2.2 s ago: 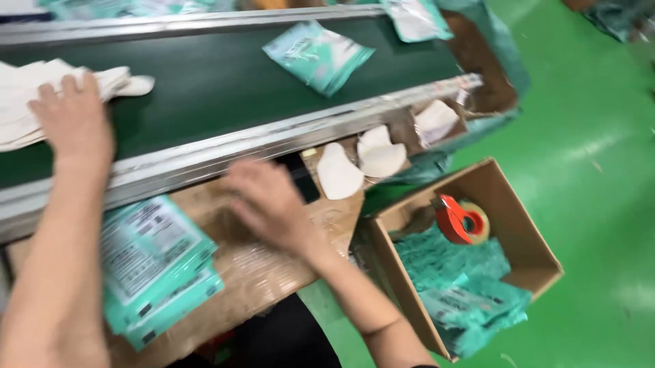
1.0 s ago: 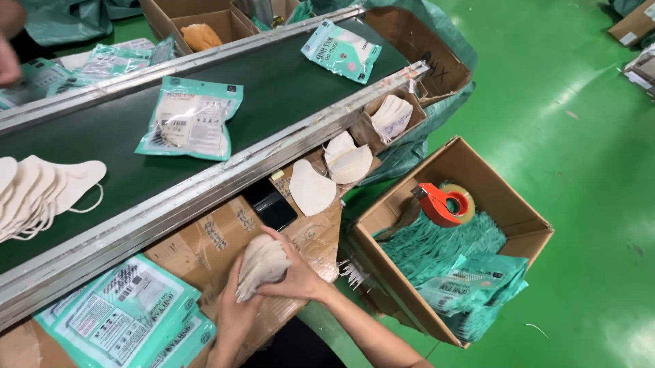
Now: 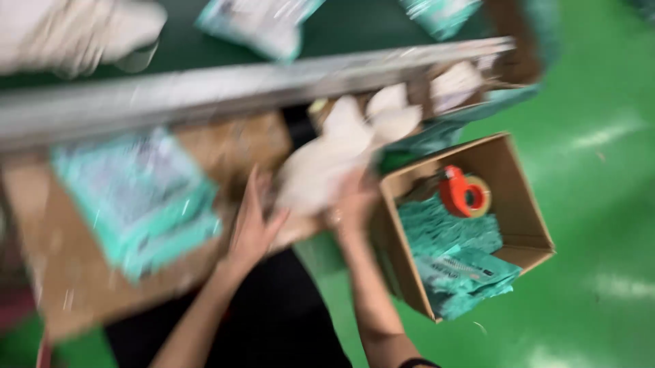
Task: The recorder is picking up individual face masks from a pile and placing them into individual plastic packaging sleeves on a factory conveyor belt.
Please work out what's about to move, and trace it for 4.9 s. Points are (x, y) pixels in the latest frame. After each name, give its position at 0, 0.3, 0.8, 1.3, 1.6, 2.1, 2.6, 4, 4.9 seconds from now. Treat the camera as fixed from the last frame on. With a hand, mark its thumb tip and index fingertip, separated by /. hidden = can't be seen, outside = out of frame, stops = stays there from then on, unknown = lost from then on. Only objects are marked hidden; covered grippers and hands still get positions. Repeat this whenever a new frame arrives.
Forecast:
stack of white masks: (317, 174) (498, 182) (195, 216) (228, 221) (242, 211) (177, 198) hidden hidden hidden
teal plastic mask pouch: (133, 192) (108, 192) (146, 168) (182, 166) (223, 158) (164, 174) (214, 240) (375, 74) outside
stack of white masks: (87, 31) (87, 31) (87, 31) (87, 31) (87, 31) (87, 31) (87, 31) (87, 31) (247, 18)
left hand: (287, 210)/(255, 167) (177, 222)/(171, 214) (193, 211)/(188, 191) (182, 199)/(179, 195) (199, 225)/(179, 214) (220, 234)/(208, 214) (226, 244)/(219, 213) (233, 100)/(192, 37) (294, 60)/(283, 10)
right hand: (333, 196)/(337, 184) (499, 197)/(487, 171) (212, 193)/(209, 180) (224, 213)/(231, 202) (253, 192)/(257, 182) (225, 232)/(218, 219) (249, 242)/(247, 222) (399, 76)/(399, 86) (301, 200)/(298, 193)

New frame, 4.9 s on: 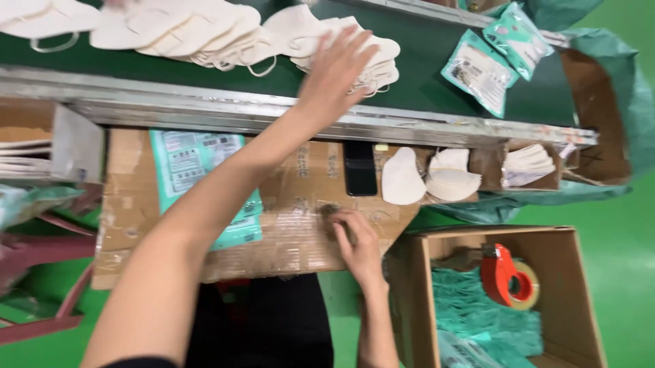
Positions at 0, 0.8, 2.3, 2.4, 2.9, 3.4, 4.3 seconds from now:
stack of white masks: (338, 51) (334, 54) (314, 213) (343, 208) (263, 210) (270, 236) (257, 194)
teal plastic mask pouch: (200, 174) (200, 174) (200, 174) (200, 174) (214, 167) (226, 179) (252, 183)
left hand: (367, 95)/(371, 50) (353, 62)/(370, 43) (283, 227)/(286, 204) (234, 216)/(243, 201) (241, 200)/(240, 182) (258, 242)/(256, 231) (285, 279)/(286, 268)
right hand: (335, 225)/(334, 217) (361, 229)/(361, 218) (357, 215)/(361, 202) (370, 213)/(362, 209) (266, 187)/(271, 178) (281, 211)/(290, 205) (300, 211)/(297, 206)

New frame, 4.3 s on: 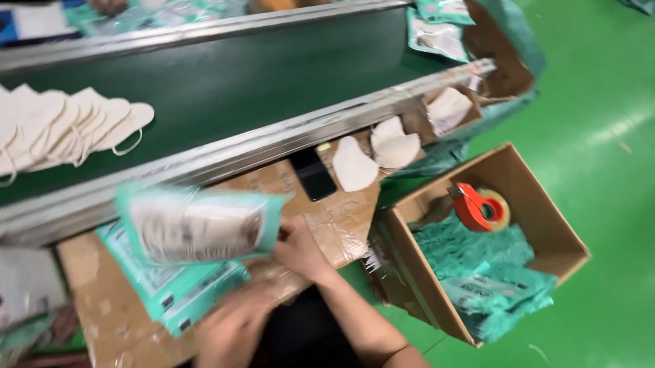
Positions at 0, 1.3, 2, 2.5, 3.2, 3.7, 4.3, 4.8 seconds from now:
stack of white masks: (200, 230) (242, 281) hidden hidden hidden hidden hidden hidden
teal plastic mask pouch: (200, 225) (256, 257) (313, 53) (417, 56) stops
stack of white masks: (77, 125) (77, 125) (63, 111) (158, 108) (110, 97) (324, 211) (300, 227) (300, 214)
left hand: (267, 301)/(264, 291) (225, 266)/(220, 258) (142, 120)/(27, 68) (218, 144)/(230, 123) (147, 111)/(152, 94) (304, 245)/(264, 180) (314, 255)/(275, 210) (255, 252)/(249, 236)
right hand: (259, 234)/(254, 230) (253, 251)/(251, 242) (300, 82)/(314, 75) (276, 160)/(272, 117) (289, 212)/(277, 195) (327, 225)/(329, 193) (297, 254)/(317, 194) (320, 216)/(318, 202)

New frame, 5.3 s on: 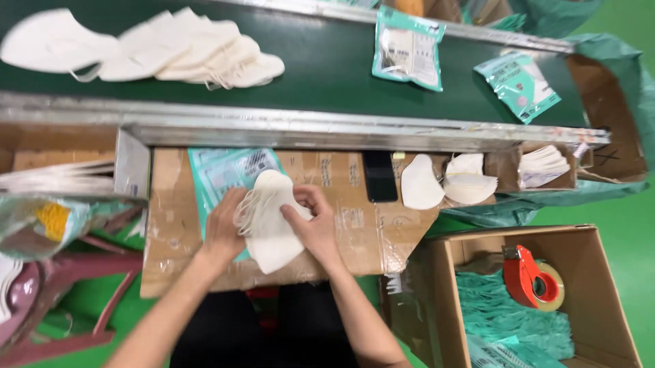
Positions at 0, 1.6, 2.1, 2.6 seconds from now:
stack of white masks: (271, 220) hidden (351, 269) (358, 284)
teal plastic mask pouch: (227, 182) (297, 241) (321, 254) (326, 270)
left hand: (263, 216)/(257, 205) (283, 248)/(289, 219) unknown
right hand: (283, 209)/(286, 193) (330, 250)/(337, 233) (364, 233)/(365, 231) (349, 243)/(353, 244)

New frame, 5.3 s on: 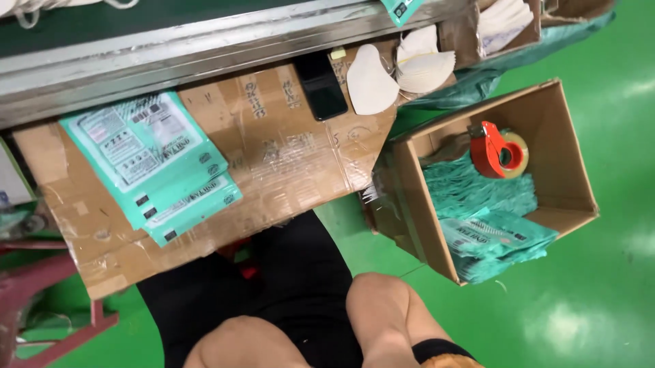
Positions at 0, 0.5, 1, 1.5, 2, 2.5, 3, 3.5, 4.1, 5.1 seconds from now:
stack of white masks: hidden outside (118, 37) (273, 176) (283, 173) (279, 171) (283, 159) (271, 150) (179, 187) (217, 196)
teal plastic mask pouch: (143, 151) (143, 151) (143, 151) (143, 151) (143, 151) (143, 151) (143, 151) (119, 169) (111, 154) (142, 154)

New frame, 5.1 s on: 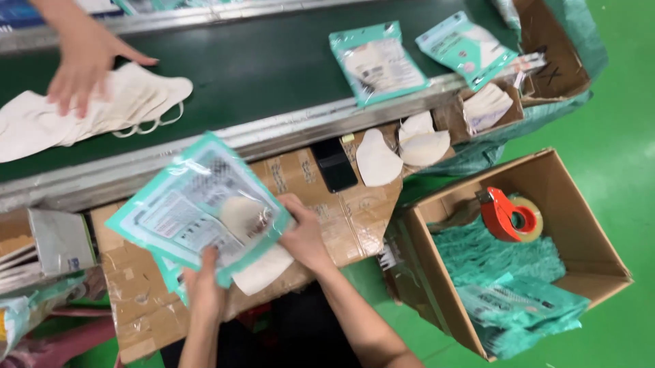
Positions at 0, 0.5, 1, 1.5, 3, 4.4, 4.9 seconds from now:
stack of white masks: (254, 243) (232, 199) (248, 261) (272, 286) hidden hidden hidden
teal plastic mask pouch: (200, 210) (225, 199) (245, 256) (272, 276) (320, 70) stops
left hand: (220, 251)/(192, 238) (273, 260)/(269, 246) (239, 263)/(233, 248) (216, 272)/(207, 263) (140, 263)/(102, 253) (156, 159)/(112, 123) (104, 129)/(6, 69)
right hand: (267, 223)/(272, 205) (269, 233)/(268, 225) (287, 246)/(287, 227) (305, 226)/(306, 227) (244, 178)/(237, 156) (263, 181)/(244, 173) (263, 183)/(245, 175)

